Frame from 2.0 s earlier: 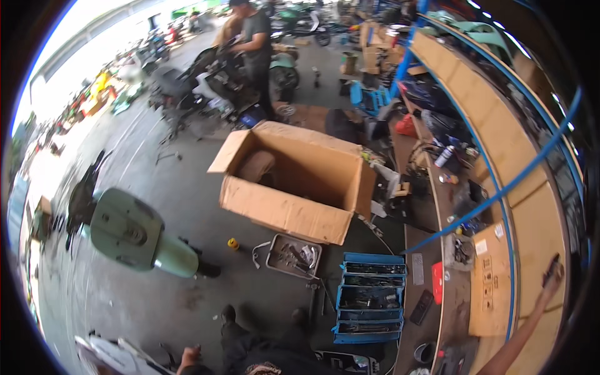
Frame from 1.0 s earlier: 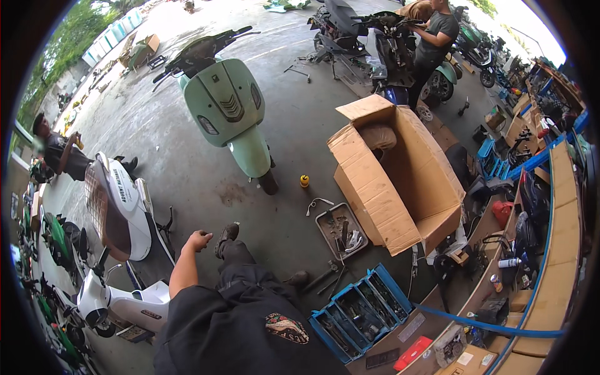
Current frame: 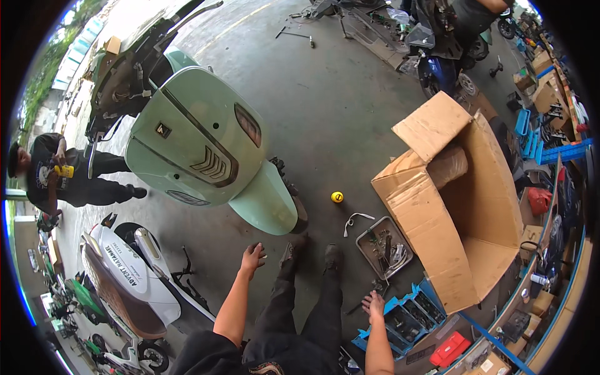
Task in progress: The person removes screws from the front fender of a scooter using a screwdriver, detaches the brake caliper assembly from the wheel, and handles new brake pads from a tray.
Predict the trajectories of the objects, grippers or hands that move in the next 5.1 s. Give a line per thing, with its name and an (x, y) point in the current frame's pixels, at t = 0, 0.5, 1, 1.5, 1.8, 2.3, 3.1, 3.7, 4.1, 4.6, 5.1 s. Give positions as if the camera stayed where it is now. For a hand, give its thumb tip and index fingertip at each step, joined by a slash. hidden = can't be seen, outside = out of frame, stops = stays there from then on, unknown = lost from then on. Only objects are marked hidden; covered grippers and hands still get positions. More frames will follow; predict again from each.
yellow plastic bottle with black cap: (337, 197) (337, 197) (330, 205) (249, 301) (176, 334) (157, 324) (80, 291) stops
left hand: (260, 242)/(260, 242) (252, 234)/(258, 234) (278, 274)/(276, 275) (278, 288)/(262, 278) (197, 307)/(191, 309) (180, 299)/(171, 302) (233, 272)/(232, 272) (235, 264)/(234, 262) (223, 273)/(223, 270) (261, 293)/(259, 292) (248, 284)/(248, 283)
right hand: (374, 291)/(370, 292) (330, 211)/(336, 205) (332, 213)/(336, 201) (273, 300)/(270, 267) (306, 253)/(310, 233) (341, 261)/(348, 250) (350, 299)/(351, 299) (348, 284)/(349, 283) (345, 315)/(344, 314) (378, 277)/(378, 273) (363, 291)/(364, 290)

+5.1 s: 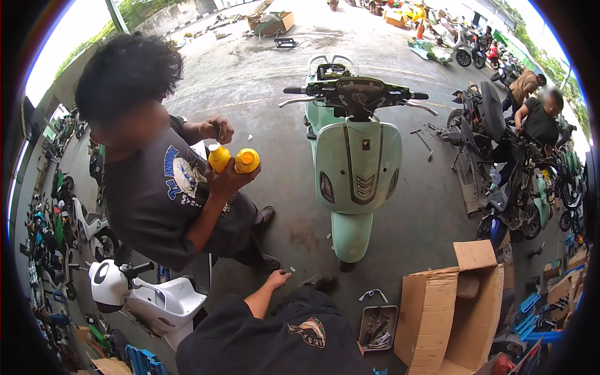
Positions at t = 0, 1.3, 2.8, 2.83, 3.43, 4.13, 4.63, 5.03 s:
long green-handled screwdriver: hidden hidden (386, 313) (386, 313) (355, 353) (332, 355) (352, 334) (355, 330)
handful of small screws: hidden hidden hidden hidden (381, 315) (374, 317) (380, 306) (356, 303)
left hand: (290, 274)/(286, 274) (298, 274)/(295, 275) (351, 306)/(353, 305) (355, 306)/(357, 305) (374, 315)/(377, 317) (369, 320)/(368, 320) (380, 306)/(382, 307) (361, 301)/(363, 302)
right hand: (358, 338)/(356, 338) (314, 256)/(307, 238) (376, 307)/(378, 312) (377, 309)/(378, 312) (330, 361)/(338, 363) (308, 361)/(311, 364) (345, 334)/(346, 334) (373, 319)/(374, 320)

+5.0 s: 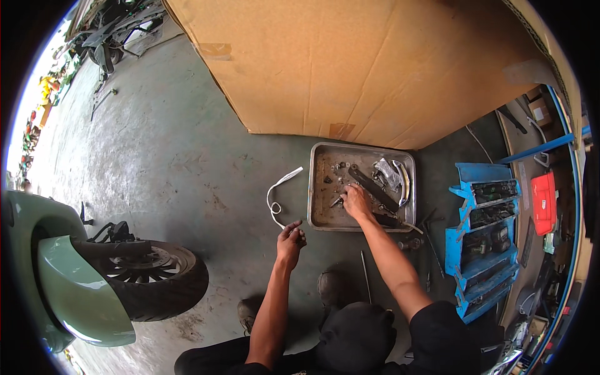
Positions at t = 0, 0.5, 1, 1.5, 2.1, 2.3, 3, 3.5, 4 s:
long green-handled screwdriver: (367, 281) (367, 281) (367, 281) (367, 281) (367, 281) (367, 281) (320, 274) (304, 274) (248, 262)
handful of small screws: (300, 237) (305, 234) (304, 237) (299, 242) (294, 244) (288, 232) (257, 222) (255, 225) (207, 208)
left hand: (296, 227)/(301, 222) (302, 223)/(307, 220) (293, 224)/(305, 227) (291, 231)/(300, 231) (287, 238)/(292, 235) (279, 226)/(285, 223) (247, 211)/(253, 209) (245, 213)/(252, 212) (189, 204)/(194, 196)
right hand: (342, 195)/(346, 192) (338, 186)/(341, 185) (327, 208)/(329, 203) (324, 192)/(324, 187) (368, 276)/(373, 270) (368, 281)/(372, 275) (360, 287)/(356, 269) (350, 277)/(344, 263) (317, 261)/(312, 245)

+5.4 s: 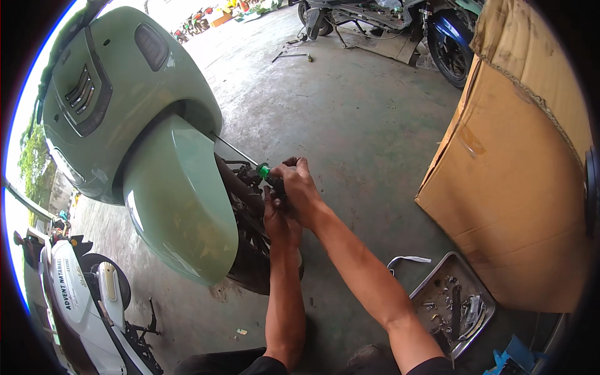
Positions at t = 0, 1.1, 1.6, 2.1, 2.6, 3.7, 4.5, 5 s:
long green-handled screwdriver: (255, 164) (254, 169) (255, 171) (259, 170) (263, 170) (267, 179) (259, 176) (371, 302)
left hand: (266, 191)/(276, 181) (270, 179)/(283, 179) (271, 179)/(283, 183) (275, 181)/(281, 186) (281, 192)/(285, 187) (316, 295)/(321, 297) (319, 292)/(325, 290) (323, 236)/(331, 233)
right hand: (276, 168)/(283, 164) (288, 177)/(296, 195) (292, 178)/(299, 193) (292, 178)/(300, 189) (295, 173)/(300, 171) (290, 183)/(295, 181) (283, 172)/(280, 187) (397, 327)/(400, 321)

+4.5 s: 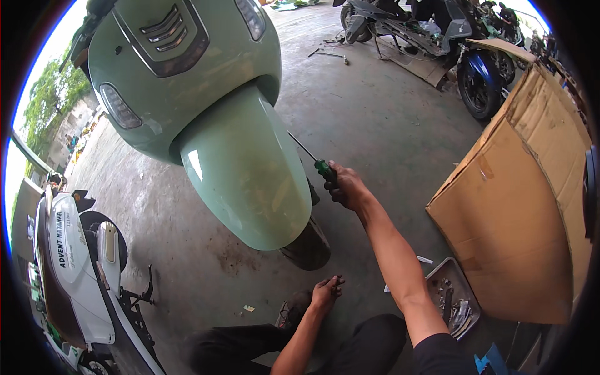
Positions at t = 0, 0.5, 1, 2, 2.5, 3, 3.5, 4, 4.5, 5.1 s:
long green-handled screwdriver: (316, 160) (388, 283) (396, 284) (330, 163) (314, 137) (322, 129) (308, 135) (314, 129) (311, 133) (314, 135)
left hand: (335, 275)/(340, 275) (349, 224)/(356, 223) (352, 224)/(359, 224) (319, 189)/(329, 180) (318, 187)/(327, 176) (310, 181)/(319, 174) (317, 178)/(328, 168) (312, 144)/(330, 138) (315, 146)/(328, 148) (323, 153)/(336, 152)
right hand: (332, 162)/(326, 174) (405, 311)/(406, 307) (411, 319)/(422, 312) (343, 188)/(346, 174) (327, 163)/(328, 148) (340, 155)/(333, 141) (316, 159)/(313, 147) (336, 154)/(344, 144) (342, 156)/(349, 160) (339, 153)/(348, 156)

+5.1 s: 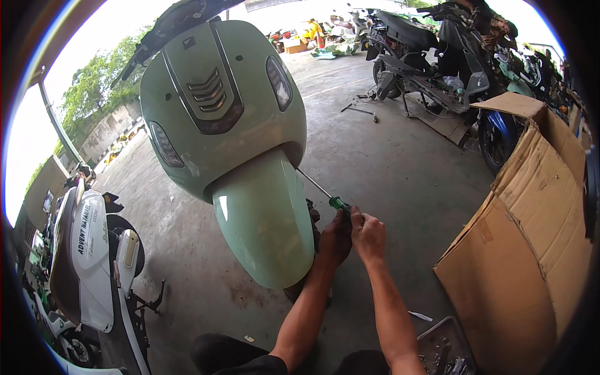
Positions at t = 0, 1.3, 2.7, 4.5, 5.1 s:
long green-handled screwdriver: (329, 196) (341, 203) (362, 194) (367, 233) (260, 295)
handful of small screws: hidden hidden (216, 294) (220, 254) (232, 246)
left hand: (336, 213)/(347, 213) (309, 339)/(314, 325) (196, 277)/(213, 269) (209, 239)/(221, 234) (225, 232)/(232, 232)
right hand: (348, 215)/(357, 217) (363, 209)/(362, 205) (374, 196)/(376, 195) (371, 262)/(375, 257) (267, 322)/(276, 315)

